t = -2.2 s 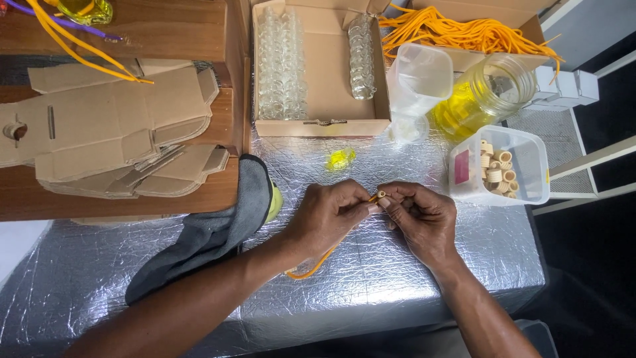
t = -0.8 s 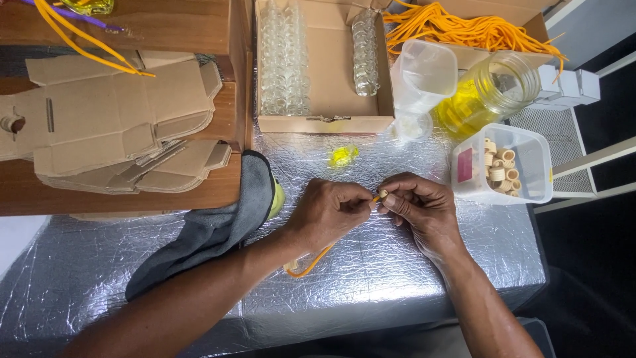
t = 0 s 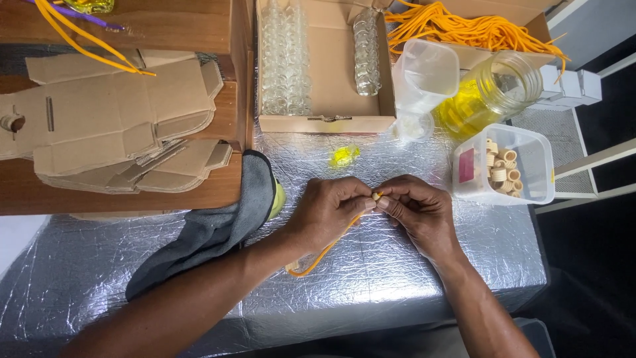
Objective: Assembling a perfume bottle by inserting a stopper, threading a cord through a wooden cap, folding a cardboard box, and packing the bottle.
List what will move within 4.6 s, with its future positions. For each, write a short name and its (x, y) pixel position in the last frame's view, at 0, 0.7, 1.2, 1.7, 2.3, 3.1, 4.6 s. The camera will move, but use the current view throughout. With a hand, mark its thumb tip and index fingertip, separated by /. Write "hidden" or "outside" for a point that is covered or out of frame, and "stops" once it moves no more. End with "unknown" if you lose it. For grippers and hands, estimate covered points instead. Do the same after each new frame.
orange cord: (321, 258) (323, 263) (337, 258) (477, 239) (416, 212) (407, 219) (450, 213)
wooden cap: (292, 266) (294, 268) (292, 270) hidden hidden (374, 207) (380, 212)
small wooden bead: (377, 196) (383, 206) hidden hidden (384, 215) stops
left hand: (367, 199)/(375, 198) (377, 213)/(382, 196) (386, 221)/(389, 219) (381, 233)/(382, 228) (380, 228)/(386, 216) (380, 218)/(373, 208) (371, 214)/(380, 211)
right hand: (375, 200)/(377, 192) (383, 199)/(381, 201) (394, 206)/(390, 216) (578, 231)/(572, 235) (391, 223)/(384, 203) (395, 216)/(388, 211) (387, 216)/(389, 221)

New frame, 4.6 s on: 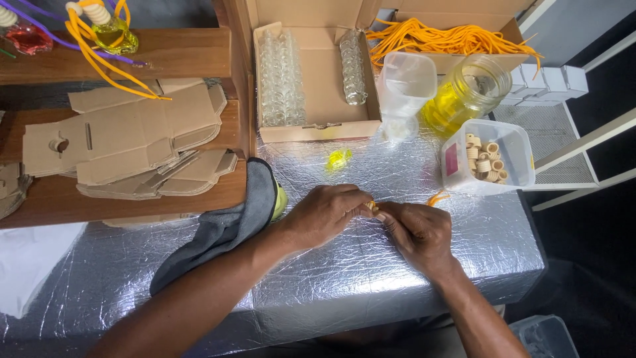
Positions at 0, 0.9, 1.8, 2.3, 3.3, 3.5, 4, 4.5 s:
small glass bottle of yellow perfume: (339, 158) (337, 159) (343, 168) stops
orange cord: (433, 201) (380, 142) (378, 161) (374, 166) (363, 162) hidden hidden hidden
wooden cap: (371, 206) (356, 140) (354, 161) stops
small wooden bead: (376, 208) (364, 139) (360, 158) (361, 162) stops
left hand: (364, 209)/(372, 206) (339, 167)/(324, 145) (337, 175)/(346, 161) (341, 178)/(345, 166) stops
right hand: (376, 207)/(379, 212) (361, 147)/(357, 134) (360, 166)/(352, 153) (357, 169)/(360, 159) (354, 172)/(359, 158) (349, 171)/(346, 152) (351, 170)/(346, 157) (353, 172)/(354, 160)

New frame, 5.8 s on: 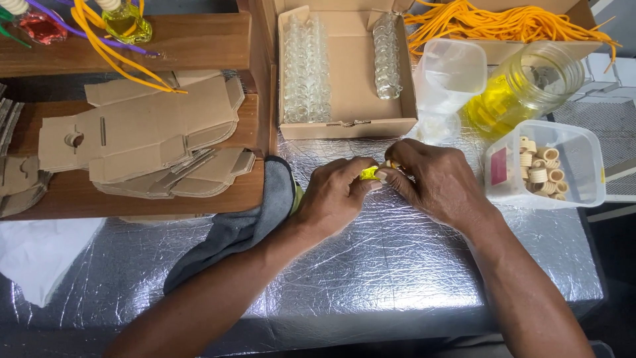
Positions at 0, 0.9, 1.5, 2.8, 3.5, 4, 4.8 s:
small glass bottle of yellow perfume: (369, 173) (376, 167) (369, 188) (372, 164) hidden hidden hidden
orange cord: hidden (387, 145) (384, 174) (397, 155) hidden hidden (391, 175)
wooden cap: (386, 167) (385, 149) (372, 172) (382, 148) hidden hidden hidden
grey and lime cloth: (241, 228) (241, 228) (241, 228) (268, 222) (363, 241) (359, 245) (370, 244)
left hand: (373, 182)/(377, 168) (365, 161)/(371, 153) (339, 143)/(358, 135) (277, 228)/(278, 201) (375, 174)/(374, 164) (377, 178)/(379, 175) (358, 162)/(376, 200)
right hand: (375, 168)/(392, 168) (382, 184)/(383, 133) (362, 204)/(362, 160) (381, 180)/(383, 134) (375, 190)/(377, 143) (371, 198)/(370, 159) (377, 193)/(381, 149)

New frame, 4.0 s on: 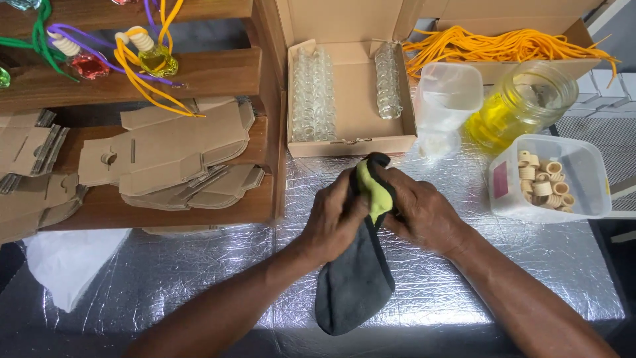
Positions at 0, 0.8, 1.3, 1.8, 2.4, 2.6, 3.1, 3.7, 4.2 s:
small glass bottle of yellow perfume: hidden hidden (369, 183) (364, 171) stops
orange cord: hidden (388, 186) (383, 175) (440, 177) (395, 182) stops
grey and lime cloth: (358, 254) (369, 253) (307, 295) (261, 287) (240, 296) stops
left hand: (373, 188)/(377, 187) (353, 174)/(374, 211) (335, 250)/(304, 240) (247, 245)/(245, 220) (182, 231)/(181, 210) (107, 216)/(115, 205) (169, 225)/(157, 207) (176, 221)/(180, 195) (178, 219)/(180, 193)
right hand: (371, 209)/(369, 172) (376, 204)/(378, 162) (377, 199)/(368, 162) (380, 180)/(360, 153) (380, 177)/(383, 156) (356, 190)/(356, 189) (227, 206)/(233, 206) (220, 191)/(184, 178) (220, 185)/(178, 173)

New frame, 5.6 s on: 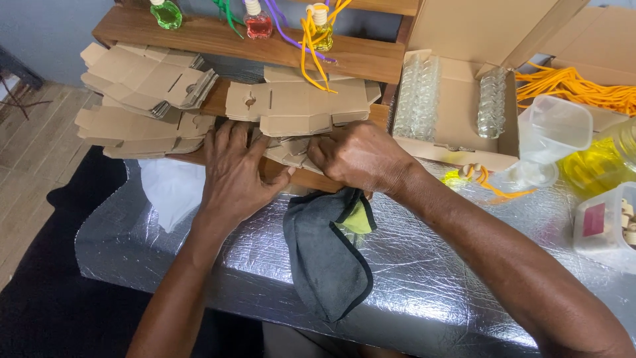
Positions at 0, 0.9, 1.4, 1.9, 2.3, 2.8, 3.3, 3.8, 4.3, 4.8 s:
single cardboard box blank: hidden (305, 167) (306, 168) (315, 171) (310, 175) (304, 171) (292, 163) (292, 162) (288, 169) (402, 246)
stack of flat cardboard box blanks: (293, 152) (305, 174) (306, 173) (309, 175) (306, 177) (302, 173) (289, 166) (288, 164) (288, 158) (293, 164)
left hand: (287, 175)/(269, 138) (300, 205)/(301, 197) (322, 215)/(323, 200) (314, 225)/(315, 174) (312, 219)/(318, 190) (301, 211)/(308, 191) (296, 197)/(299, 178) (296, 185)/(302, 178) (310, 181)/(300, 183) (391, 286)/(402, 279)
right hand: (325, 146)/(326, 149) (356, 204)/(356, 204) (354, 220)/(368, 182) (363, 209)/(352, 187) (368, 223)/(358, 191) (360, 221)/(353, 202) (351, 221)/(341, 183) (349, 181)/(354, 163) (346, 177)/(336, 161) (513, 279)/(472, 238)

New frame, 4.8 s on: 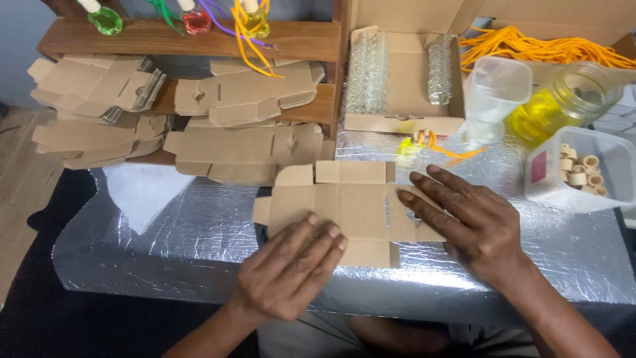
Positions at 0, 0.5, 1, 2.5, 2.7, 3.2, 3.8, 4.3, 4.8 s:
single cardboard box blank: (343, 213) (441, 235) (449, 228) (440, 246) (443, 248) (444, 252) (445, 254) stops
left hand: (340, 251)/(345, 242) (376, 230)/(391, 214) (384, 214)/(399, 200) (403, 222)/(400, 201) (414, 223)/(410, 210) (412, 215)/(419, 202) (415, 216)/(403, 202) (414, 214)/(416, 195) (413, 217)/(423, 203)
right hand: (439, 226)/(405, 196) (518, 255)/(499, 248) (523, 226)/(522, 255) (459, 226)/(456, 199) (452, 229)/(444, 203) (450, 211)/(449, 191) (451, 211)/(439, 181) (462, 215)/(448, 187) (456, 216)/(451, 190)

